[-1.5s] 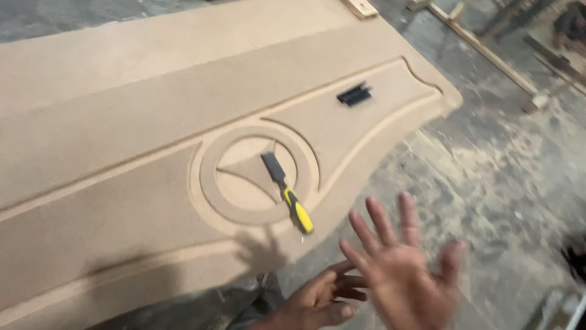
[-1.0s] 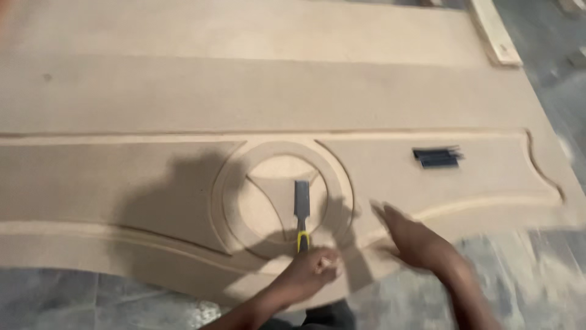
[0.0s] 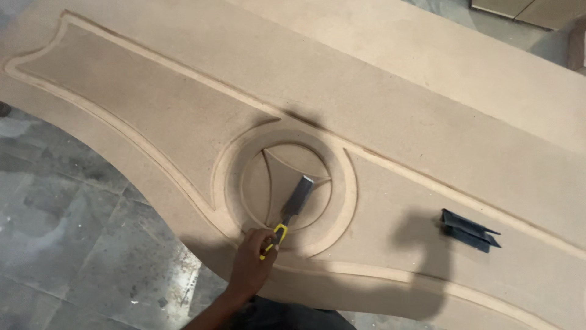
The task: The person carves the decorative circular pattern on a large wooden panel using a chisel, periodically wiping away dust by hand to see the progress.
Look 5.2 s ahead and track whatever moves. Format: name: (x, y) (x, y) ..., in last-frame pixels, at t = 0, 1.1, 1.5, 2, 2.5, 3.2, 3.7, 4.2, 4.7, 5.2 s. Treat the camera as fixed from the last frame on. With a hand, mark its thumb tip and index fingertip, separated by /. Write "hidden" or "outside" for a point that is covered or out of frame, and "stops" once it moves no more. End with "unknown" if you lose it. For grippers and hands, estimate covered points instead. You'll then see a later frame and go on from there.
chisel with yellow and black handle: (283, 225) (285, 223) (276, 221) (280, 223) (276, 226) (272, 232) stops
left hand: (277, 248)/(274, 238) (276, 259)/(270, 228) (264, 249)/(263, 223) (271, 256)/(268, 230) (265, 250)/(263, 231) (260, 254)/(258, 237) (320, 233)/(329, 211) (339, 214)/(342, 190) (368, 237)/(373, 218) (348, 222)/(366, 209)
right hand: (408, 256)/(404, 233) (392, 274)/(382, 246) (401, 249)/(394, 226) (374, 227)/(370, 198) (338, 195)/(339, 174) (386, 219)/(388, 168) (387, 202)/(343, 167) (393, 197)/(349, 155) (426, 198)/(371, 163) (408, 217)/(372, 176)

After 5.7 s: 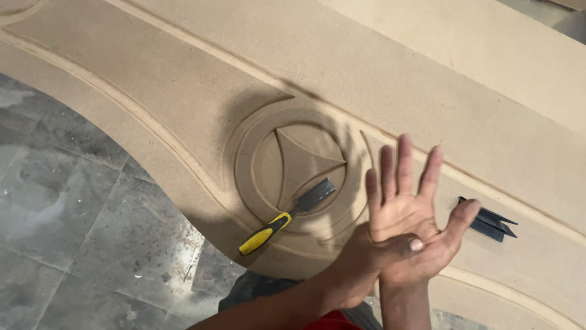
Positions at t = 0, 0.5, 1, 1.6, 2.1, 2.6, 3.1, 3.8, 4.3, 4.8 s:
left hand: (412, 238)/(418, 217) (404, 234)/(413, 214) (405, 222)/(416, 217) (424, 274)/(432, 246) (416, 263)/(429, 218) (396, 229)/(401, 221) (372, 210)/(387, 222) (349, 231)/(362, 227) (362, 233)/(363, 214) (374, 221)/(363, 181)
right hand: (481, 208)/(435, 147) (477, 221)/(442, 163) (465, 235)/(424, 177) (510, 251)/(464, 173) (474, 225)/(448, 176) (429, 219)/(408, 183) (376, 228)/(382, 185) (354, 221)/(360, 197) (402, 215)/(378, 186) (421, 217)/(388, 175)

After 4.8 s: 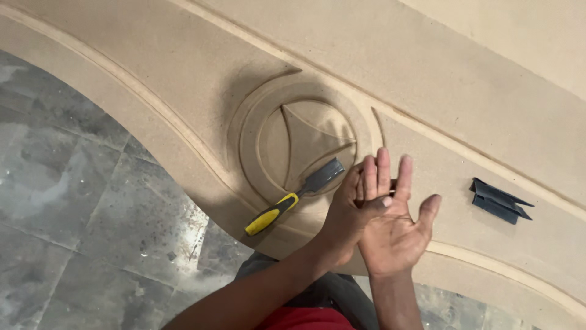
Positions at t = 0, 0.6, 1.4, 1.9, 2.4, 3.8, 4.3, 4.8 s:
chisel with yellow and black handle: (297, 195) (297, 195) (294, 192) (281, 198) (272, 197) (271, 202) (286, 183) (279, 184)
left hand: (390, 200)/(377, 158) (425, 196)/(427, 201) (278, 220)/(289, 192) (253, 240)/(274, 207) (251, 236)/(268, 205) (262, 243)/(275, 212) (271, 222)/(283, 195) (265, 223)/(278, 195)
right hand: (441, 196)/(407, 151) (513, 248)/(467, 185) (351, 156)/(363, 136) (349, 155)/(364, 135) (352, 157)/(368, 135) (354, 161)/(375, 139) (361, 156)/(381, 141) (361, 153)/(382, 139)

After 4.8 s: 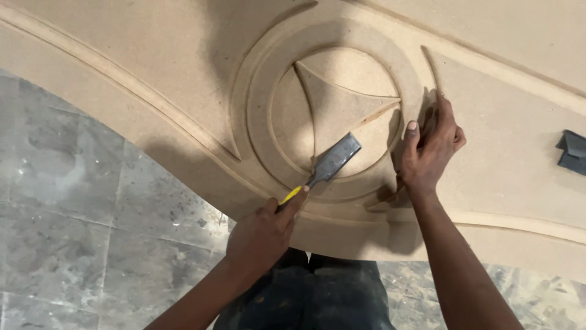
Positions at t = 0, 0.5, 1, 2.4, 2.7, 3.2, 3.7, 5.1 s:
chisel with yellow and black handle: (307, 186) (298, 189) (325, 173) (303, 202) (322, 172) (312, 180) (312, 178) (319, 168)
left hand: (293, 222)/(305, 188) (285, 221)/(296, 189) (312, 211)/(313, 185) (311, 112)/(341, 94) (312, 109)/(344, 91) (310, 113)/(341, 96) stops
right hand: (411, 120)/(440, 95) (410, 125)/(441, 99) (398, 150)/(412, 126) (298, 202)/(317, 196) (313, 177)/(335, 170) (301, 182)/(322, 180) (302, 179)/(321, 179) (309, 169)/(326, 171)

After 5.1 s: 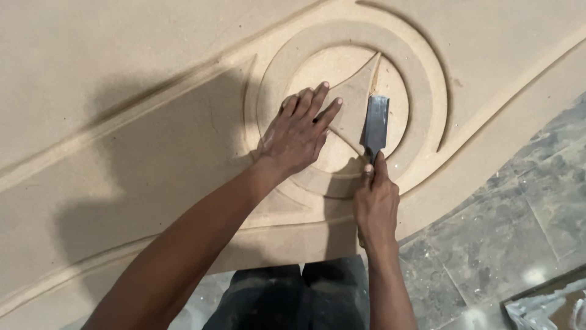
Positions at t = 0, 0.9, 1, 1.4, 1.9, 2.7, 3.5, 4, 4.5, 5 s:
chisel with yellow and black handle: (373, 162) (372, 160) (369, 161) (373, 156) (370, 163) (373, 138) (359, 139) (357, 133) (357, 134) (368, 138)
right hand: (368, 170)/(378, 159) (367, 170)/(379, 155) (369, 163)/(380, 148) (369, 167)/(379, 152) (369, 154)/(381, 142) (372, 141)/(382, 129) (352, 129)/(363, 128) (352, 123)/(361, 121) (352, 125)/(354, 127) (361, 138)/(365, 136)

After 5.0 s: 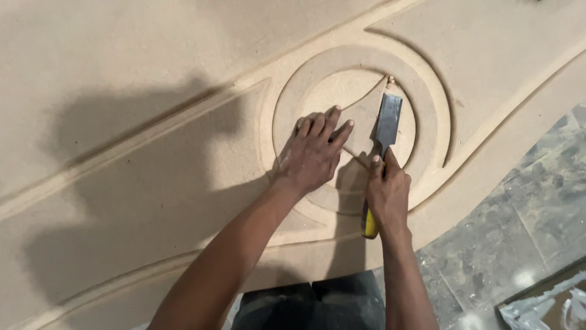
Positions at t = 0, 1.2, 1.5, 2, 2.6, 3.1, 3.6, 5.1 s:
chisel with yellow and black handle: (383, 158) (384, 159) (383, 154) (381, 156) (381, 169) (417, 226) (461, 210) (440, 16)
left hand: (336, 154)/(347, 122) (334, 154)/(348, 123) (337, 156)/(349, 124) (335, 154)/(345, 124) (337, 153)/(348, 125) (374, 131)/(381, 89) (424, 126)/(413, 92) (404, 168)/(388, 153)
right hand: (377, 159)/(379, 155) (384, 158)/(383, 147) (380, 141)/(378, 142) (380, 149)/(376, 149) (376, 166)/(390, 158) (402, 237)/(420, 223) (448, 224)/(473, 196) outside/(432, 7)

